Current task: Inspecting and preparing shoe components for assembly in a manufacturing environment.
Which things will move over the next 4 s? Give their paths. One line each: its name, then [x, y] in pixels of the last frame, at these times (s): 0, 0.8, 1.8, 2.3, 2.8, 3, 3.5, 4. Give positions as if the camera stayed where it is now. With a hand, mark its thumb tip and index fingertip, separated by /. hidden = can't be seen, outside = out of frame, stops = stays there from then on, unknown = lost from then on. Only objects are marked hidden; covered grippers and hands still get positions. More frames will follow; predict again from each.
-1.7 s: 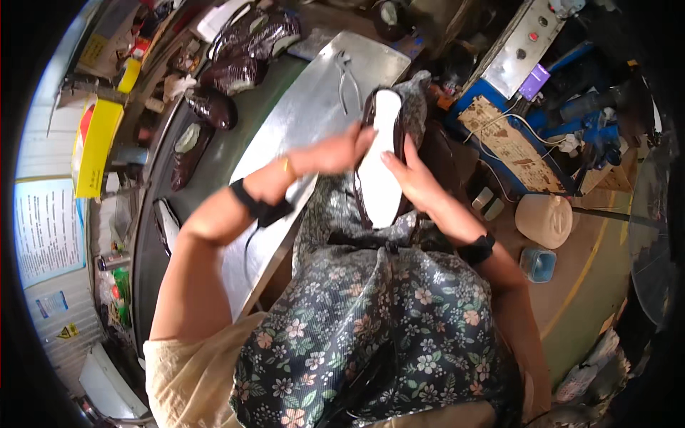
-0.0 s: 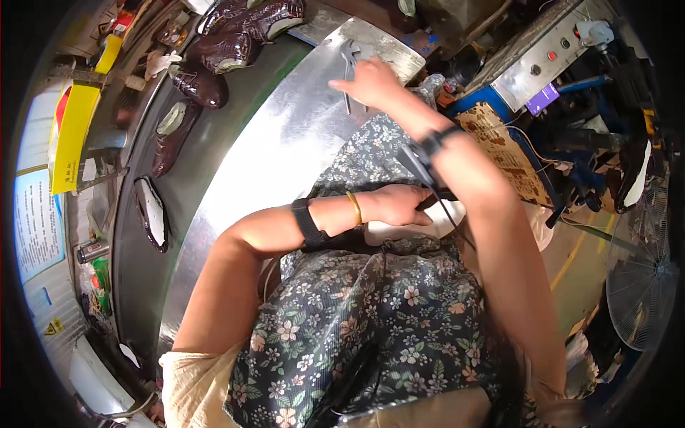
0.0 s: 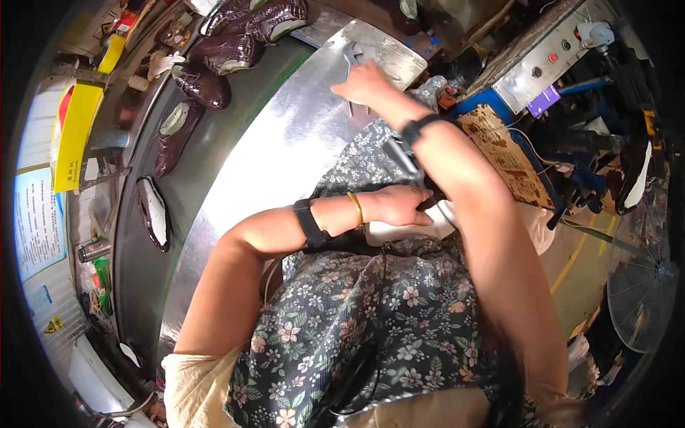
metal lasting pliers: [353, 71] [465, 233] [474, 241] [467, 223] [398, 69] [367, 73] [357, 69] [357, 69]
brown leather shoe with white insole: [410, 223] [416, 232] [415, 229] [413, 221] [325, 117] [313, 129] stops
brown leather shoe with white insole: [633, 177] [633, 177] [633, 177] [633, 177] [633, 177] [633, 177] [639, 162] [516, 152]
left hand: [428, 226]/[427, 202] [432, 229]/[429, 202] [444, 230]/[436, 199] [450, 225]/[426, 205] [347, 181]/[343, 147] [367, 206]/[371, 174] [374, 187]/[375, 177] [471, 102]/[477, 89]
right hand: [338, 86]/[357, 77] [466, 254]/[467, 259] [464, 249]/[467, 251] [460, 231]/[465, 237] [395, 92]/[404, 76] [376, 106]/[378, 88] [622, 162]/[640, 163] [502, 202]/[569, 170]

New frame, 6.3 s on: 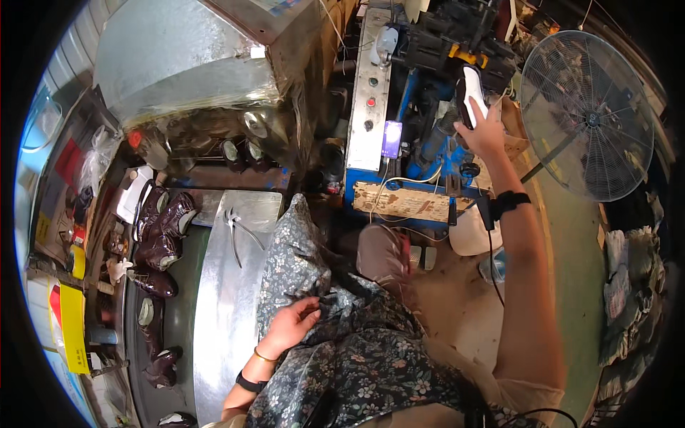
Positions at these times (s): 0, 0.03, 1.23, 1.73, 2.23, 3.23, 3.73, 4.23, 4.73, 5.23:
brown leather shoe with white insole: [177, 215] [177, 215] [166, 207] [250, 265] [291, 286] [307, 291] [302, 282] [290, 287] [313, 329] [334, 327]
left hand: [317, 314]/[315, 301] [319, 314]/[317, 301] [181, 218]/[156, 194] [188, 224]/[216, 195] [272, 227]/[289, 231] [292, 257]/[285, 244] [268, 244]/[282, 239] [282, 283]/[263, 271] [331, 322]/[337, 297] [350, 321]/[350, 296]
right hand: [458, 127]/[471, 99] [458, 125]/[473, 98] [365, 234]/[360, 221] [295, 288]/[280, 262] [286, 256]/[281, 237] [303, 266]/[312, 269] [311, 282]/[305, 260] [293, 288]/[298, 262] [347, 315]/[332, 301] [273, 246]/[283, 244]

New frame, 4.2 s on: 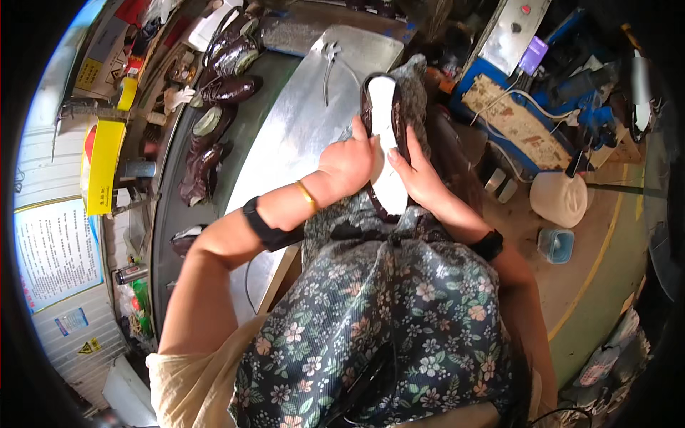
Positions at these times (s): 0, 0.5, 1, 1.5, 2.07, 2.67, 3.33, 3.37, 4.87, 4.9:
metal lasting pliers: [334, 66] [334, 66] [334, 66] [400, 59] [484, 208] [483, 205] [486, 147] [489, 140] [344, 67] [344, 67]
brown leather shoe with white insole: [639, 94] [639, 94] [639, 94] [639, 94] [639, 94] [639, 94] [639, 94] [639, 94] [420, 114] [415, 121]
brown leather shoe with white insole: [385, 144] [389, 208] [404, 213] [430, 188] [440, 200] [441, 195] [412, 175] [400, 167] [301, 108] [301, 108]
left hand: [373, 138]/[354, 117] [418, 207]/[431, 180] [431, 215]/[440, 186] [443, 203]/[448, 174] [440, 208]/[454, 176] [469, 189]/[457, 186] [452, 178]/[440, 170] [437, 165]/[422, 152] [414, 62]/[431, 75] [420, 74]/[422, 86]
right hand: [387, 148]/[401, 122] [433, 206]/[424, 182] [382, 90]/[393, 94] [410, 83]/[412, 85] [490, 230]/[492, 231] [490, 221]/[497, 216] [481, 174]/[485, 181] [476, 164]/[483, 169] [486, 155]/[517, 88] [493, 143]/[498, 89]

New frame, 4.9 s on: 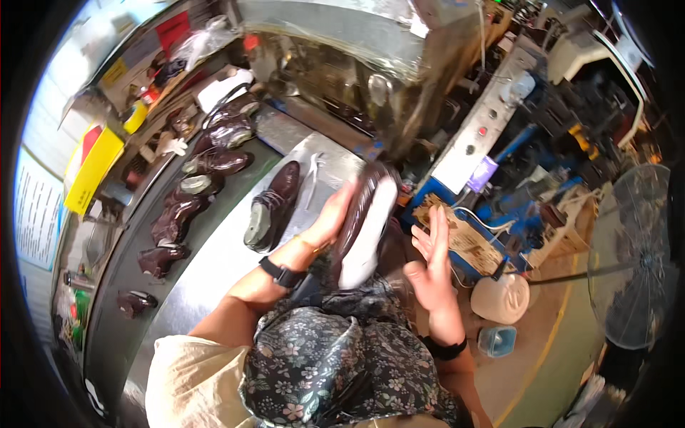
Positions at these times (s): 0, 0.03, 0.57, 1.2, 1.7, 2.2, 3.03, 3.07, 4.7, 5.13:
brown leather shoe with white insole: [364, 227] [359, 232] [360, 173] [320, 106] [320, 106] [320, 106] [320, 106] [320, 106] hidden hidden
brown leather shoe with white insole: [273, 205] [273, 205] [274, 197] [308, 244] [581, 176] [570, 180] [584, 160] [584, 160] [515, 174] [515, 174]
brown leather shoe with white insole: [219, 163] [219, 163] [219, 163] [219, 163] [219, 163] [219, 163] [216, 162] [214, 161] [354, 235] [336, 255]
left hand: [365, 187]/[377, 197] [367, 198]/[369, 205] [277, 242]/[252, 214] [282, 223]/[308, 224] [328, 254]/[333, 252] [321, 241]/[326, 240] [244, 167]/[245, 157] [244, 166]/[245, 157] [372, 201]/[376, 181] [348, 223]/[347, 206]
right hand: [403, 264]/[439, 212] [410, 256]/[426, 213] [388, 179]/[388, 166] [330, 293]/[334, 246] [571, 192]/[584, 180] [552, 192]/[572, 173] [577, 168]/[584, 156] [578, 168]/[585, 156] [372, 230]/[382, 216] [356, 234]/[355, 243]

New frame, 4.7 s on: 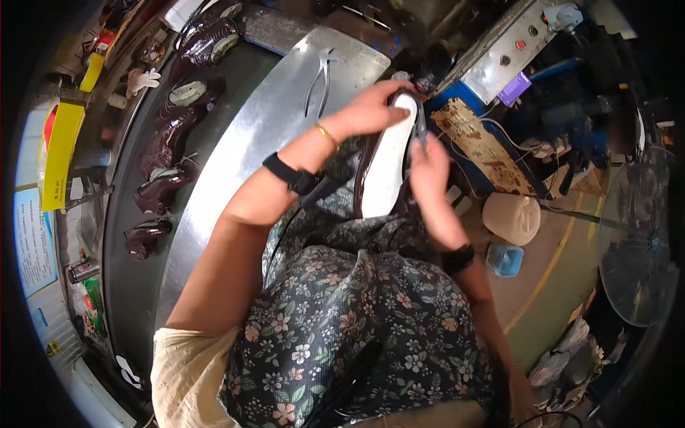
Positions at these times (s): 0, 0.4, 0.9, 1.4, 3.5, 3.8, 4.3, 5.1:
metal lasting pliers: [321, 79] [321, 79] [321, 79] [321, 79] [321, 79] [321, 79] [321, 79] [361, 86]
brown leather shoe with white insole: [636, 134] [636, 134] [636, 134] [636, 134] [553, 159] [422, 228] [358, 23] [342, 16]
brown leather shoe with white insole: [386, 156] [361, 180] [380, 174] [359, 169] [267, 130] [267, 130] [270, 101] [323, 218]
left hand: [406, 111]/[408, 85] [373, 137]/[369, 115] [364, 102]/[381, 100] [347, 166]/[331, 152] [447, 150]/[449, 126] [391, 226]/[394, 167] [261, 146]/[241, 104] [305, 236]/[318, 199]
right hand: [403, 145]/[413, 128] [382, 149]/[378, 158] [387, 162]/[386, 144] [369, 169]/[380, 145] [546, 206]/[575, 176] [468, 238]/[448, 202] [348, 56]/[365, 33] [343, 79]/[342, 82]

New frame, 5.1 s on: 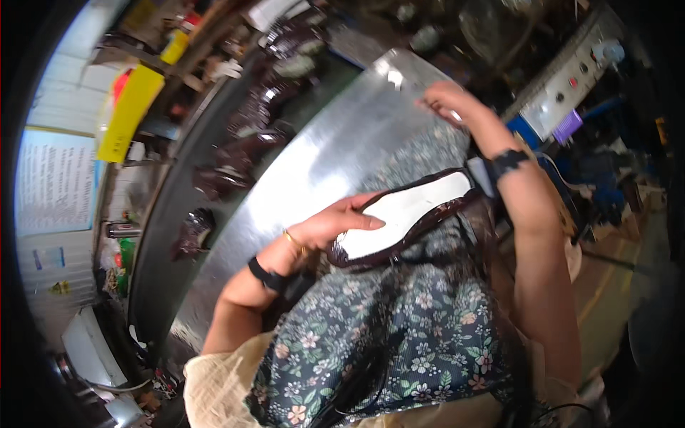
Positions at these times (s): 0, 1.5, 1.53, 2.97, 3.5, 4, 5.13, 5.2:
metal lasting pliers: [441, 107] [458, 223] [461, 224] [479, 220] [463, 227] [461, 244] [499, 177] [515, 130]
brown leather shoe with white insole: [401, 216] [439, 228] [440, 228] [450, 224] [444, 220] [445, 232] [440, 218] [432, 201]
left hand: [381, 230]/[394, 202] [426, 232]/[424, 214] [425, 232]/[423, 215] [440, 217]/[441, 205] [435, 213]/[442, 200] [460, 225]/[445, 211] [418, 242]/[428, 197] [407, 237]/[412, 186]
right hand: [425, 98]/[423, 101] [472, 251]/[473, 261] [473, 252]/[474, 261] [483, 248]/[472, 264] [463, 251]/[467, 247] [462, 273]/[470, 261] [496, 199]/[495, 213] [502, 162]/[502, 169]

